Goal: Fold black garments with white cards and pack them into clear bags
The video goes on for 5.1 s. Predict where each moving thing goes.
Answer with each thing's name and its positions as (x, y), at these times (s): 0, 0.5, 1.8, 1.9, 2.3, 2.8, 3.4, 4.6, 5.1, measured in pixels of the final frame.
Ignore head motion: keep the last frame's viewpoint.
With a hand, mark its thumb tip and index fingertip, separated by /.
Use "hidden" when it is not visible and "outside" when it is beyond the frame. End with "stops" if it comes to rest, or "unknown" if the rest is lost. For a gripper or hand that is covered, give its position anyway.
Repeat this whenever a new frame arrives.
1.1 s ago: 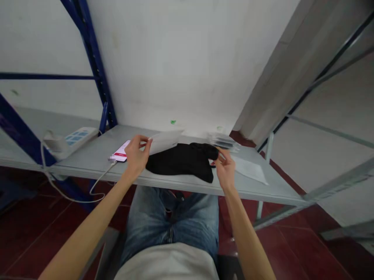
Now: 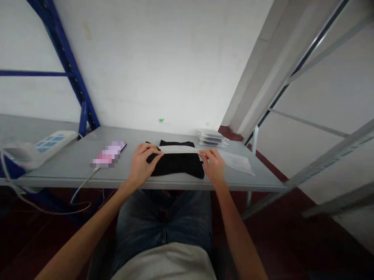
clear plastic bag: (179, 150) (184, 150) (236, 160) stops
black sock: hidden hidden (182, 149) (176, 149) (171, 148) (166, 151) (168, 152) (168, 150) (171, 149)
left hand: (163, 154)/(163, 156) (170, 162)/(171, 160) (170, 145)/(168, 144) (160, 144)/(156, 141) (160, 153)/(160, 149) (138, 149)/(133, 140) (148, 148)/(149, 146) (141, 141)/(137, 136) (160, 145)/(161, 145)
right hand: (200, 153)/(197, 154) (189, 156)/(187, 152) (195, 157)/(195, 154) (194, 154)/(195, 153) (185, 154)/(190, 152) (194, 154)/(196, 155) (196, 150)/(197, 147) (202, 159)/(199, 156) (197, 149)/(196, 149)

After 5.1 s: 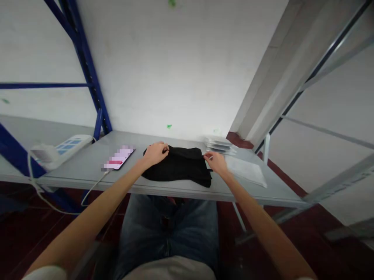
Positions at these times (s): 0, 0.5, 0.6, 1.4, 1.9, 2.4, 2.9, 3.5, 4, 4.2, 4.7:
clear plastic bag: (220, 141) (220, 141) (220, 141) (220, 141) (220, 141) (217, 142) (210, 135) (179, 163) (174, 163) stops
left hand: (167, 151)/(169, 151) (173, 155)/(173, 151) (173, 161)/(170, 154) (177, 165)/(170, 153) (177, 165)/(170, 153) (176, 168)/(173, 158) (169, 164)/(166, 149) (165, 165)/(171, 160) (177, 169)/(180, 166) (177, 168)/(180, 166) (181, 170)/(182, 170)
right hand: (205, 156)/(203, 156) (181, 156)/(179, 152) (178, 165)/(181, 157) (185, 174)/(194, 163) (189, 170)/(197, 158) (225, 147)/(222, 140) (216, 141)/(212, 133) (197, 168)/(192, 163) (189, 169)/(185, 165) (190, 168)/(186, 166) (189, 169)/(185, 169)

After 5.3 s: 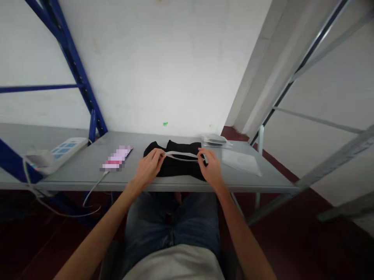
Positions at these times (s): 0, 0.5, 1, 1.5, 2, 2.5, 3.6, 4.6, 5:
clear plastic bag: (181, 156) (176, 157) (178, 158) (159, 147) (174, 147) (180, 152) (240, 148) (240, 159) (240, 159)
black sock: hidden (182, 162) (182, 161) (201, 148) (190, 157) hidden (185, 154) (176, 156) (176, 155)
left hand: (164, 156)/(164, 156) (171, 161)/(172, 161) (167, 159)/(169, 159) (145, 146)/(137, 143) (161, 154)/(160, 155) (176, 164)/(177, 165) (172, 165)/(173, 162) (160, 159)/(152, 147) (157, 151)/(156, 149)
right hand: (199, 157)/(195, 155) (190, 167)/(184, 158) (191, 161)/(186, 156) (206, 153)/(208, 148) (201, 156)/(197, 152) (183, 164)/(180, 163) (239, 155)/(239, 150) (192, 155)/(196, 155) (197, 154)/(198, 154)

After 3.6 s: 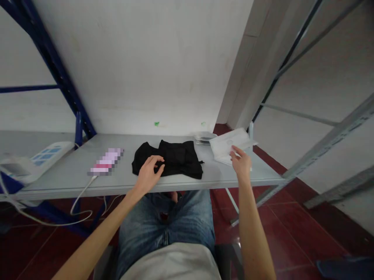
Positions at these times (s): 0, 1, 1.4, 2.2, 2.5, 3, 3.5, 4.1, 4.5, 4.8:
clear plastic bag: (230, 145) (230, 155) stops
black sock: (176, 153) (167, 156) (168, 155) (167, 155) (167, 154) (165, 155) (166, 154) stops
left hand: (163, 165)/(165, 162) (152, 159)/(142, 148) (148, 152)/(147, 150) (141, 152)/(136, 144) (145, 150)/(145, 149) (141, 166)/(142, 163) (143, 149)/(143, 149) (147, 151)/(149, 148) (144, 149)/(143, 144) (155, 156)/(157, 148)
right hand: (230, 152)/(230, 147) (184, 155)/(189, 154) (189, 152)/(190, 153) (194, 154)/(196, 151) (194, 151)/(194, 149) (207, 175)/(197, 175) (202, 160)/(199, 155) (199, 159)/(195, 155) (198, 155)/(195, 153) (197, 155)/(195, 154)

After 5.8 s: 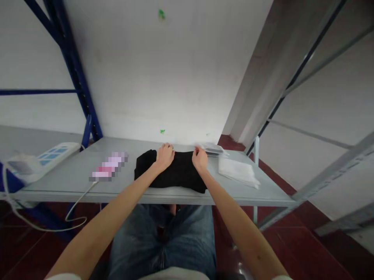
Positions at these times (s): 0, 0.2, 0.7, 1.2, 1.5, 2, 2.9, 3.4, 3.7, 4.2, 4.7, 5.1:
clear plastic bag: (212, 148) (212, 148) (212, 148) (212, 148) (210, 148) (194, 152) (171, 171) (169, 170) (176, 168) (177, 167) (173, 172) (172, 172)
left hand: (174, 151)/(173, 150) (175, 164)/(174, 158) (174, 166)/(173, 158) (188, 170)/(185, 160) (191, 179)/(189, 167) (181, 166)/(180, 150) (170, 173)/(173, 172) (174, 177)/(176, 175) (160, 167)/(162, 165) (159, 167)/(161, 164) (165, 172)/(167, 170) (167, 174)/(170, 172)
right hand: (196, 151)/(195, 148) (184, 166)/(185, 159) (178, 169)/(187, 160) (215, 155)/(217, 144) (216, 153)/(214, 147) (201, 158)/(195, 149) (184, 173)/(179, 167) (181, 174)/(175, 170) (197, 163)/(194, 162) (203, 163)/(199, 161) (188, 171)/(182, 171) (183, 181)/(179, 169)

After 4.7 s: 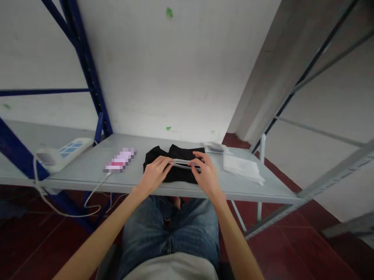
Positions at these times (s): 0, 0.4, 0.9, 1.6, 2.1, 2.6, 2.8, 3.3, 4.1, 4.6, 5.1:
clear plastic bag: (181, 163) (179, 164) (180, 163) (166, 148) (175, 146) (192, 159) (184, 159) (186, 157) (233, 151) (242, 163) (244, 165)
black sock: hidden (185, 168) (184, 167) (212, 149) (190, 159) (189, 159) (189, 159) (189, 159) (189, 159) (189, 159) (192, 160)
left hand: (172, 164)/(174, 163) (174, 167)/(176, 165) (174, 169)/(178, 167) (148, 149)/(142, 146) (157, 155)/(156, 155) (172, 168)/(175, 167) (174, 169)/(177, 170) (170, 160)/(169, 164) (172, 166)/(172, 159) (168, 171)/(168, 164) (195, 168)/(195, 161)
right hand: (194, 165)/(187, 165) (189, 175)/(185, 162) (190, 170)/(184, 164) (215, 155)/(216, 152) (200, 161)/(195, 159) (202, 168)/(201, 153) (187, 170)/(183, 163) (200, 162)/(197, 161) (230, 160)/(232, 155) (237, 164)/(236, 161) (211, 164)/(209, 161)

